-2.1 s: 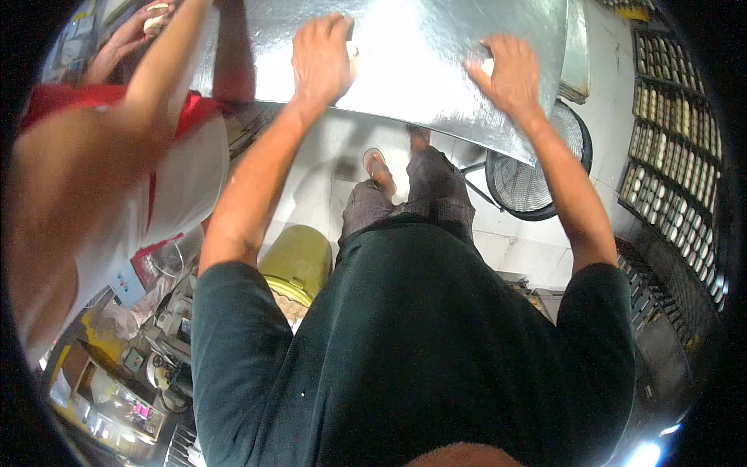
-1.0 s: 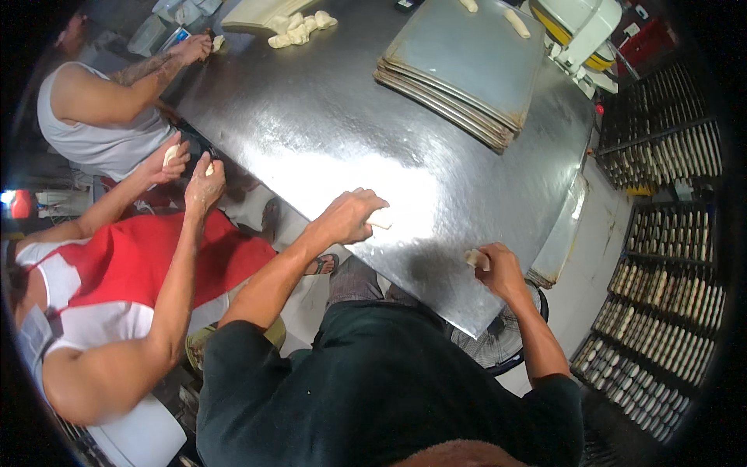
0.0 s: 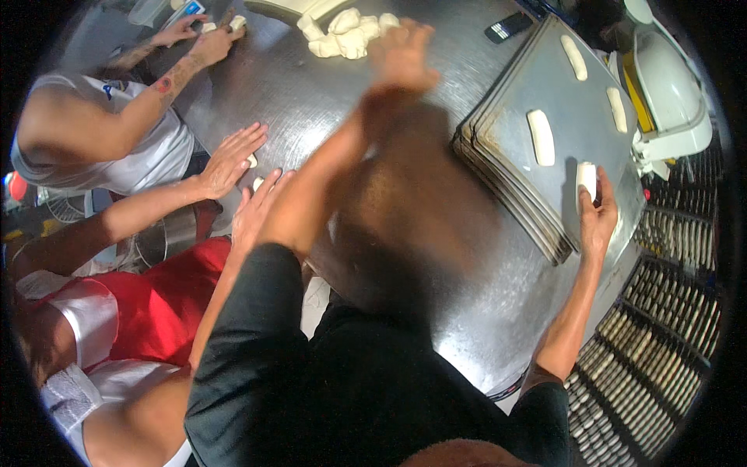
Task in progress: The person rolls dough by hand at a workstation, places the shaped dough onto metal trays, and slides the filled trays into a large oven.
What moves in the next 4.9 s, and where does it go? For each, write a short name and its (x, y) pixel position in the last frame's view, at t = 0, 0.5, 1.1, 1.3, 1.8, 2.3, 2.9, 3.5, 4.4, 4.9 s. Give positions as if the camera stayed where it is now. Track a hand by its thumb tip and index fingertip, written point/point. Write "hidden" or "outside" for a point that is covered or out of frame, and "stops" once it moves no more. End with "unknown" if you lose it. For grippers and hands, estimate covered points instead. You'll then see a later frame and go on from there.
dough piece: hidden (439, 89) (434, 242) (507, 300) (469, 297) hidden hidden (508, 304) (488, 322) (507, 338)
dough piece: hidden hidden (354, 28) (421, 114) (423, 266) (451, 266) (467, 359) (449, 262) (430, 271) (418, 275)
dough piece: hidden hidden hidden hidden hidden (434, 246) (445, 248) (458, 250) stops
left hand: (436, 73)/(430, 31) (424, 98)/(442, 78) (363, 16)/(358, 10) (424, 124)/(418, 106) (419, 257)/(427, 254) (442, 259)/(454, 244) (473, 362)/(497, 337) (452, 273)/(447, 254) (437, 304)/(442, 265) (419, 288)/(424, 263)
right hand: (584, 184)/(598, 167) (462, 144)/(476, 105) (436, 244)/(434, 221) (503, 308)/(509, 288) (463, 307)/(462, 286) (422, 250)/(430, 218) (461, 215)/(473, 192) (492, 301)/(505, 300) (465, 330)/(505, 312) (497, 340)/(521, 326)

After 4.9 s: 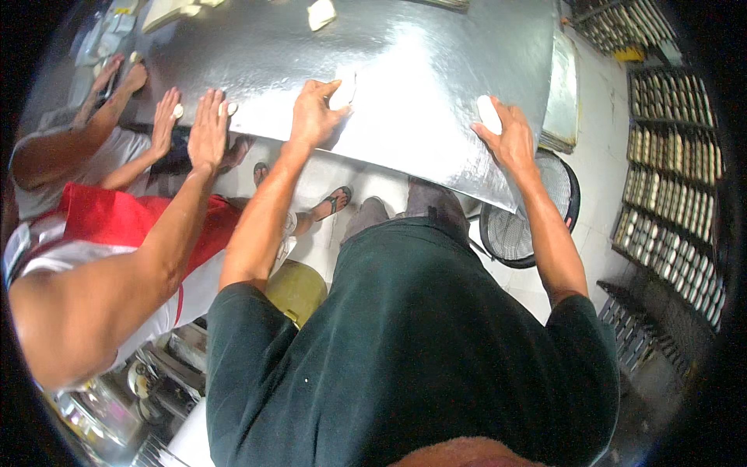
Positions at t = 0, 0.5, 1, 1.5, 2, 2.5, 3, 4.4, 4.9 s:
dough piece: (489, 114) (484, 135) (482, 133) (480, 131) (477, 129) (472, 101) (473, 113) (472, 127) (471, 132)
dough piece: (342, 92) (333, 119) hidden hidden hidden hidden (356, 81) (362, 102) (364, 112)
left hand: (351, 103)/(340, 79) (390, 79)/(377, 52) (387, 96)/(375, 61) (384, 96)/(367, 62) (377, 67)/(361, 49) (376, 80)/(360, 65) (371, 81)/(355, 68) (371, 101)/(355, 96) (379, 112)/(360, 85)
right hand: (477, 120)/(494, 96) (451, 81)/(462, 71) (453, 112)/(463, 81) (454, 110)/(465, 88) (453, 84)/(465, 68) (456, 99)/(472, 96) (457, 102)/(471, 92) (454, 122)/(473, 121) (452, 131)/(469, 109)

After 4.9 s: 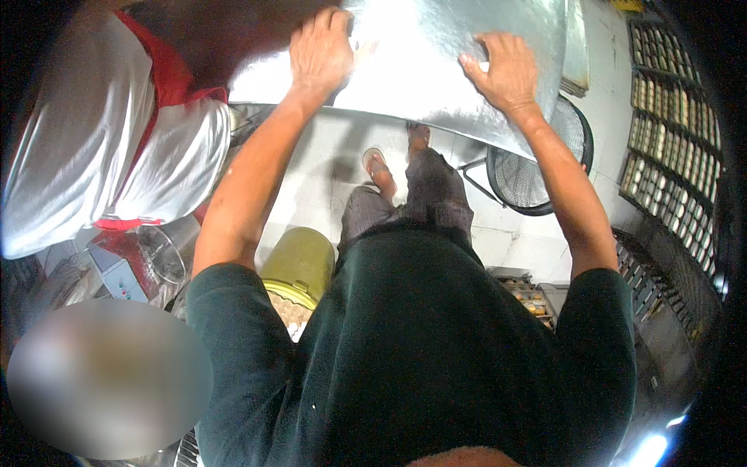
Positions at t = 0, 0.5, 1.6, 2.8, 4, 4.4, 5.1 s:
dough piece: hidden outside outside outside (470, 19) (474, 29) (498, 48)
dough piece: hidden hidden outside outside hidden (341, 14) (303, 67)
left hand: (373, 47)/(346, 19) (373, 40)/(329, 5) (353, 75)/(352, 39) outside outside (355, 32)/(317, 2) outside
right hand: (463, 66)/(480, 40) (453, 56)/(470, 15) (485, 87)/(483, 66) unknown

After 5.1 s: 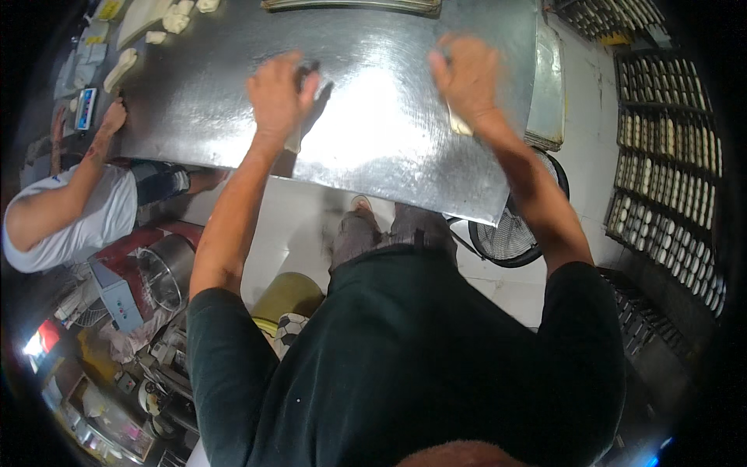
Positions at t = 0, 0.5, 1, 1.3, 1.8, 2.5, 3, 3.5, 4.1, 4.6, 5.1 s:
dough piece: (460, 121) hidden hidden hidden (443, 112) (416, 101) (425, 107) (437, 103) (431, 121) (423, 123) (434, 127)
dough piece: (293, 140) (295, 138) (297, 136) (299, 134) (309, 121) (285, 114) (301, 117) (314, 119) (314, 124) (314, 129) (322, 131)
left hand: (317, 80)/(299, 58) (342, 99)/(319, 68) (340, 122)/(321, 82) (329, 119)/(310, 88) (321, 120)/(305, 108) (304, 105)/(292, 105) (305, 117)/(293, 116) (328, 122)/(311, 114) (333, 148)/(309, 122) (331, 124)/(302, 96) (323, 142)/(317, 108)
right hand: (424, 68)/(444, 43) (412, 84)/(429, 54) (417, 103)/(438, 71) (430, 96)/(448, 99) (428, 107)/(442, 95) (414, 101)/(427, 92) (407, 99)/(423, 96) (422, 98)/(441, 93) (421, 127)/(434, 96) (406, 124)/(425, 87) (434, 139)/(428, 111)

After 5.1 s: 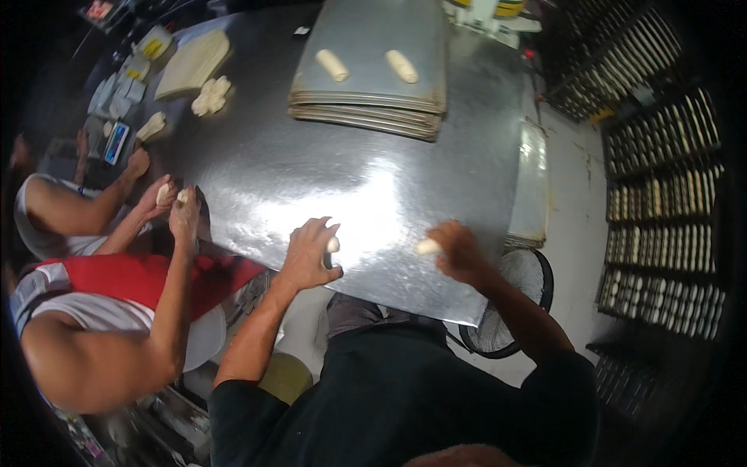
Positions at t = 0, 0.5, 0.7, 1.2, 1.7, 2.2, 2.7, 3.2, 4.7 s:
dough piece: (402, 65) (402, 65) (402, 65) (402, 65) (402, 65) (402, 65) (402, 65) (402, 65) (322, 121)
dough piece: (428, 246) (342, 23) (343, 27) stops
dough piece: (333, 244) (313, 220) (303, 200) (405, 23) (398, 36) stops
dough piece: hidden hidden hidden hidden (206, 102) (222, 136) (337, 211) (348, 219) hidden
dough piece: hidden hidden hidden hidden hidden (203, 110) (299, 168) (426, 250) (419, 227)
left hand: (333, 254)/(330, 223) (317, 229)/(309, 207) (309, 200)/(299, 186) (322, 90)/(307, 71) (212, 105)/(203, 102) (235, 138)/(230, 133) (347, 211)/(332, 179) (365, 236)/(335, 201) (285, 119)/(295, 89)
right hand: (429, 256)/(424, 231) (341, 37)/(355, 25) (342, 34)/(357, 22) (396, 36)/(407, 25) (269, 100)/(262, 83) (242, 119)/(248, 111) (426, 244)/(437, 209) (416, 271)/(430, 233) (349, 127)/(344, 115)

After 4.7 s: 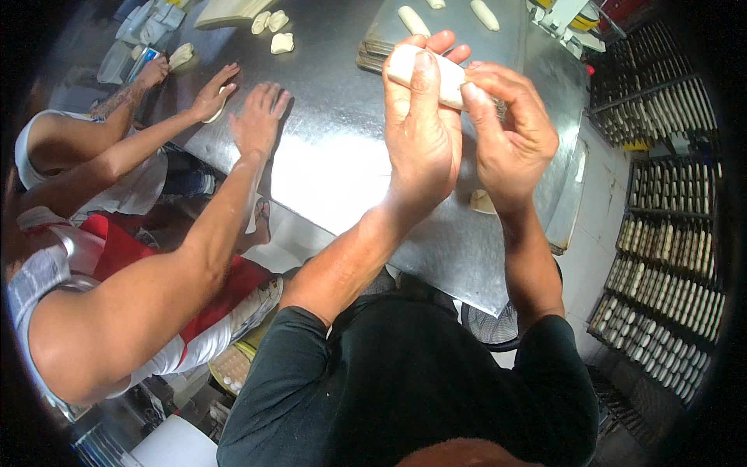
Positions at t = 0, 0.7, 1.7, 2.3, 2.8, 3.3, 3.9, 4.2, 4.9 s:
dough piece: (428, 75) (459, 112) (465, 109) (472, 114) (334, 174) (333, 171) (331, 168) (425, 92) (480, 48)
dough piece: (483, 202) (483, 202) (483, 202) (483, 202) (483, 202) (481, 167) (487, 197) stops
left hand: (415, 59)/(422, 32) (438, 91)/(455, 79) (443, 91)/(458, 76) (455, 96)/(469, 83) (348, 179)/(328, 158) (341, 141)/(312, 115) (337, 180)/(333, 157) (407, 117)/(389, 86) (392, 185)/(403, 167)
right hand: (477, 92)/(478, 79) (494, 163)/(508, 149) (511, 140)/(519, 133) (508, 137)/(514, 137) (545, 192)/(550, 185) (469, 166)/(492, 139) (403, 196)/(411, 157) (436, 103)/(442, 88) (479, 55)/(492, 37)

